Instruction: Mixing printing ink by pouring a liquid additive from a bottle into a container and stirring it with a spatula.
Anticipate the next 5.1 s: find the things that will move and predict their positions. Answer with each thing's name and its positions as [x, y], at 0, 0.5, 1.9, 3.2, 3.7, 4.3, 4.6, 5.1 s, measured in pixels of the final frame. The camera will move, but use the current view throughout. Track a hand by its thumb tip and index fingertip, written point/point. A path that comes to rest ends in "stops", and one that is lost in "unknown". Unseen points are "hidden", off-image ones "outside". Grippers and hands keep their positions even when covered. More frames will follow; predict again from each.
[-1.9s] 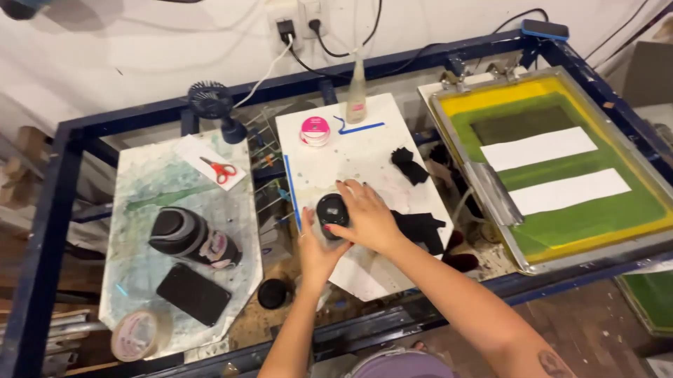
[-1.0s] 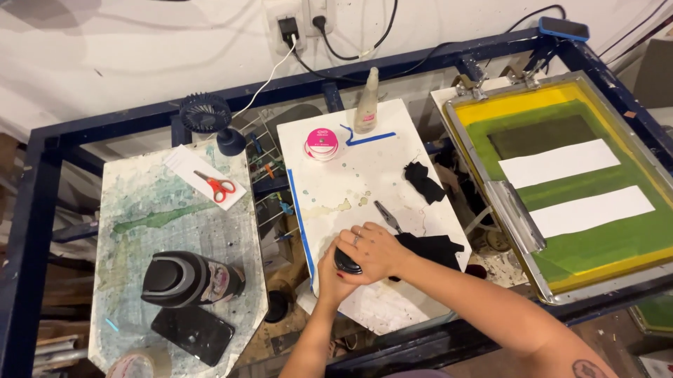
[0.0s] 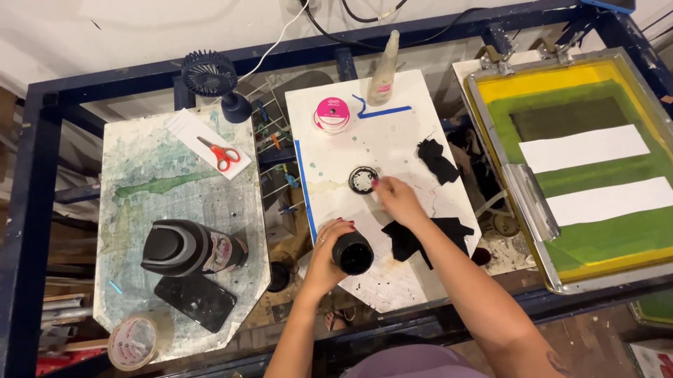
black ink jar: [352, 254] [347, 250] [351, 256] [354, 257] [355, 259] [351, 243] [377, 247] hidden
dark-handled metal spatula: [403, 200] [403, 200] [381, 287] [380, 286] [377, 275] [374, 253] [374, 253] hidden
crumpled black rag: [447, 231] [432, 236] [439, 188] [439, 188] [439, 188] [439, 188] [439, 188] hidden
left hand: [361, 264]/[354, 232] [365, 267]/[347, 230] [365, 273]/[348, 240] [365, 276]/[356, 239] [367, 277]/[358, 240] [369, 261]/[349, 221] [387, 267]/[363, 230] outside
right hand: [373, 184]/[378, 180] [431, 243]/[425, 238] [389, 307]/[384, 296] [383, 297]/[381, 291] [378, 285]/[374, 277] [387, 288]/[397, 253] [567, 351]/[560, 339] outside

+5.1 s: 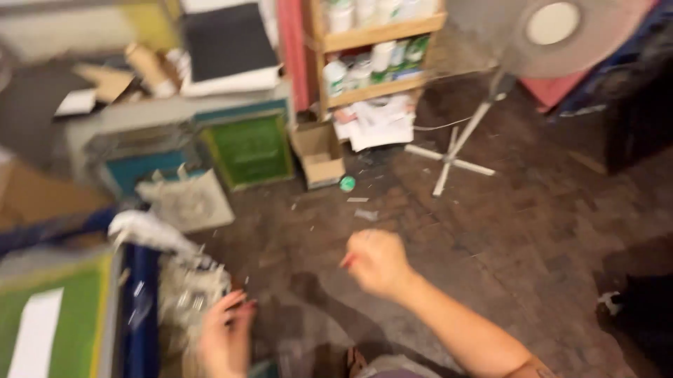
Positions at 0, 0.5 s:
left hand: [244, 309]/[238, 308] [422, 94]/[447, 70]
right hand: [345, 262]/[345, 262] [462, 72]/[446, 68]

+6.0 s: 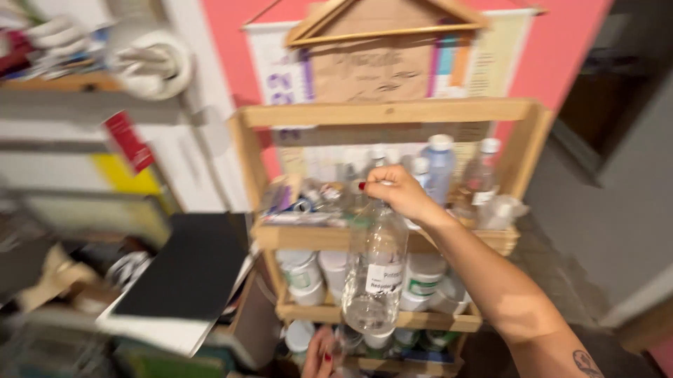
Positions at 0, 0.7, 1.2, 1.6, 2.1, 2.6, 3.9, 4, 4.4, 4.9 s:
clear plastic bottle: [375, 268] outside outside hidden hidden hidden hidden hidden hidden hidden
left hand: [326, 353]/[326, 330] outside outside unknown
right hand: [363, 187]/[375, 198] outside outside unknown

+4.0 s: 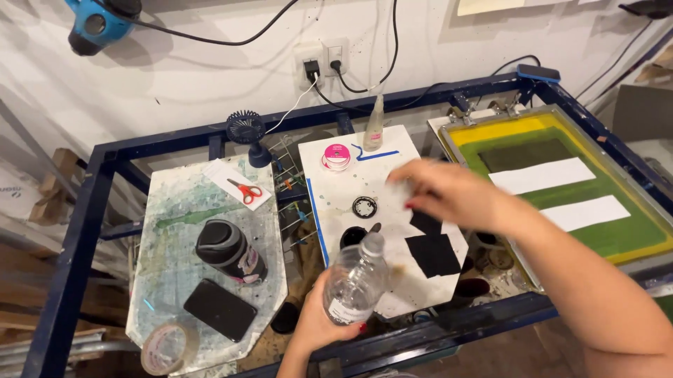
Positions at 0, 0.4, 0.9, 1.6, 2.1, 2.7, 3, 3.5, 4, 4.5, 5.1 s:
dark-handled metal spatula: [371, 231] [371, 231] [371, 231] [371, 231] [349, 236] [330, 221] stops
clear plastic bottle: [356, 283] [324, 261] [392, 284] [434, 221] [420, 238] [415, 240] [417, 243] [413, 240] stops
small white bottle cap: [401, 189] [403, 249] stops
left hand: [361, 323]/[340, 266] [337, 304]/[316, 254] [396, 327]/[367, 262] [359, 262]/[342, 213] [358, 240]/[357, 231] [333, 227]/[327, 215] [334, 233]/[327, 222] [340, 236]/[332, 215] stops
right hand: [411, 205]/[392, 183] [401, 259]/[393, 246] [382, 317]/[396, 255] [425, 250]/[442, 198] [421, 268]/[421, 217] [419, 270]/[418, 221] [422, 271]/[421, 225] [425, 270]/[420, 220] [428, 269]/[421, 220] stops

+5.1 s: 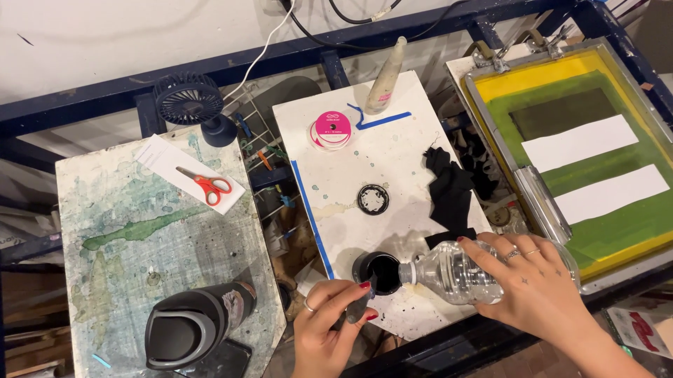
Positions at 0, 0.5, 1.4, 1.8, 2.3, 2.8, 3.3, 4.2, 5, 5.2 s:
black ink jar: [377, 272] [377, 272] [377, 272] [377, 272] [377, 272] [376, 276] [375, 293] [383, 290] [382, 288] [379, 286]
dark-handled metal spatula: [363, 298] [362, 299] [364, 296] [376, 294] [386, 281] [416, 278] [437, 356] [417, 326] [410, 312] [409, 320]
clear plastic bottle: [463, 272] [463, 272] [468, 257] [439, 204] [435, 210] stops
left hand: [371, 310]/[365, 286] [372, 309]/[365, 287] [365, 308]/[365, 285] [379, 301]/[385, 281] [399, 286]/[398, 264] [395, 321]/[348, 239] [377, 311]/[376, 272] [390, 311]/[389, 270] stops
right hand: [477, 307]/[466, 244] [479, 309]/[466, 246] [466, 301]/[471, 228] [422, 227]/[458, 185] [401, 293]/[400, 245] [411, 293]/[412, 271] outside [415, 339]/[419, 330] [414, 323]/[414, 310] [407, 335]/[408, 322]

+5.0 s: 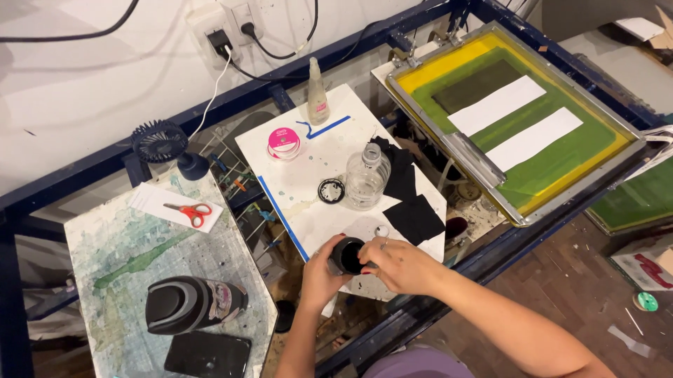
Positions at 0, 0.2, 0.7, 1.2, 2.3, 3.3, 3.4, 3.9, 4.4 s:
black ink jar: [348, 256] [346, 256] [345, 257] [338, 256] [353, 259] [357, 261] [359, 262] [352, 257] [361, 263]
dark-handled metal spatula: [367, 264] [363, 267] [367, 250] [365, 259] [384, 254] [398, 264] [399, 265] [376, 243] [391, 263]
left hand: [353, 272]/[344, 237] [356, 274]/[345, 237] [339, 278]/[339, 239] [337, 277]/[333, 239] [341, 277]/[340, 243] [353, 270]/[340, 251] [352, 271]/[341, 254] [350, 272]/[336, 245] [345, 269]/[344, 255]
right hand: [370, 270]/[366, 259] [362, 277]/[360, 266] [368, 253]/[369, 247] [363, 266]/[366, 262] [400, 271]/[410, 267] [419, 258]/[415, 264] [418, 258]/[410, 266] [399, 251]/[385, 250] [434, 272]/[400, 260]

